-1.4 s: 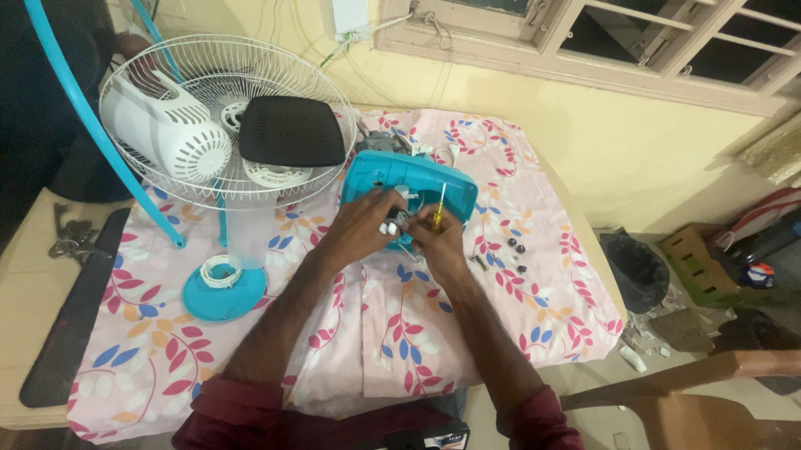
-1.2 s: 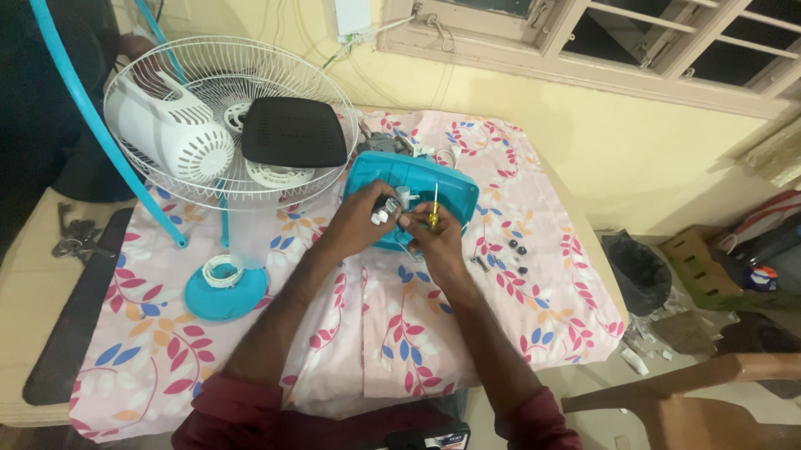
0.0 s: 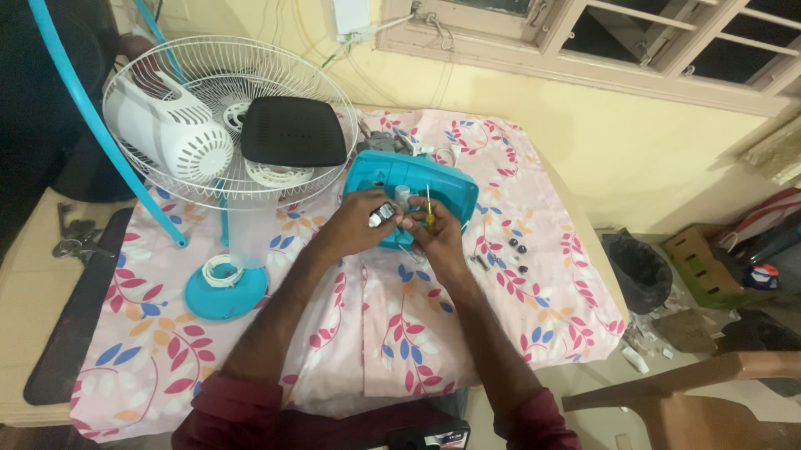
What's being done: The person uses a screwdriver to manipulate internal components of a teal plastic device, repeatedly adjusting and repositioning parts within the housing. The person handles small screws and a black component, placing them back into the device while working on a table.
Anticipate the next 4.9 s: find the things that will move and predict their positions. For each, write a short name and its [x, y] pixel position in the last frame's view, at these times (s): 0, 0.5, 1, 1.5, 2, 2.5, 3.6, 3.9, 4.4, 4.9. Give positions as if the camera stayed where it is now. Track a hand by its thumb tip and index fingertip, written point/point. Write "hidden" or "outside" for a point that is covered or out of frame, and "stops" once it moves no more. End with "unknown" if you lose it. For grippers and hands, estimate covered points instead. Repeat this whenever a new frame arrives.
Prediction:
yellow-handled screwdriver: [429, 215] [431, 218] [430, 219] [421, 226] [407, 229] [416, 228] [418, 221] stops
left hand: [398, 222]/[396, 214] [397, 220]/[394, 214] [398, 221]/[392, 213] [396, 216]/[393, 213] [393, 220]/[391, 210] [394, 215]/[393, 210] [391, 198]/[388, 205] stops
right hand: [406, 221]/[410, 202] [403, 222]/[410, 204] [403, 222]/[409, 205] [402, 222]/[403, 213] [399, 233]/[401, 217] [400, 223]/[402, 211] [396, 218]/[397, 211] stops

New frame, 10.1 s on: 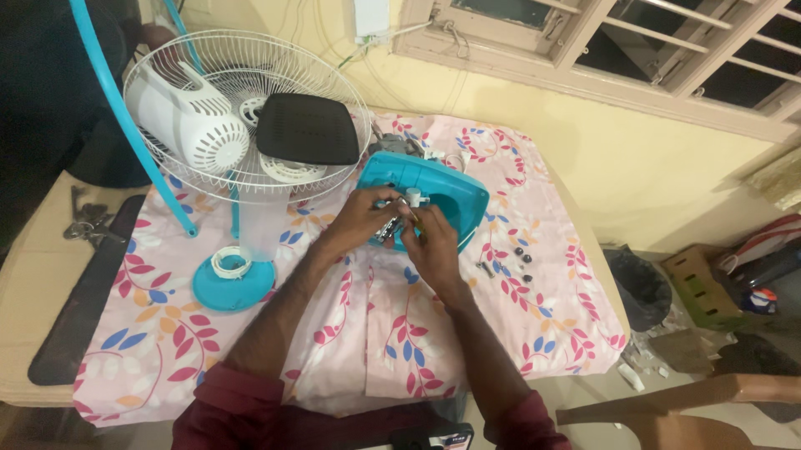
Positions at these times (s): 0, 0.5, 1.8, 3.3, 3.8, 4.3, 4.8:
yellow-handled screwdriver: [414, 222] [424, 220] [425, 228] [434, 220] stops
black switch block with white buttons: [387, 220] [395, 210] stops
left hand: [405, 207]/[407, 212] [404, 236]/[409, 198] stops
right hand: [405, 224]/[406, 206] [416, 224]/[413, 221] [412, 224]/[413, 215] [418, 220]/[411, 222] [420, 216]/[413, 220] [417, 221]/[411, 222] [415, 221]/[409, 221]

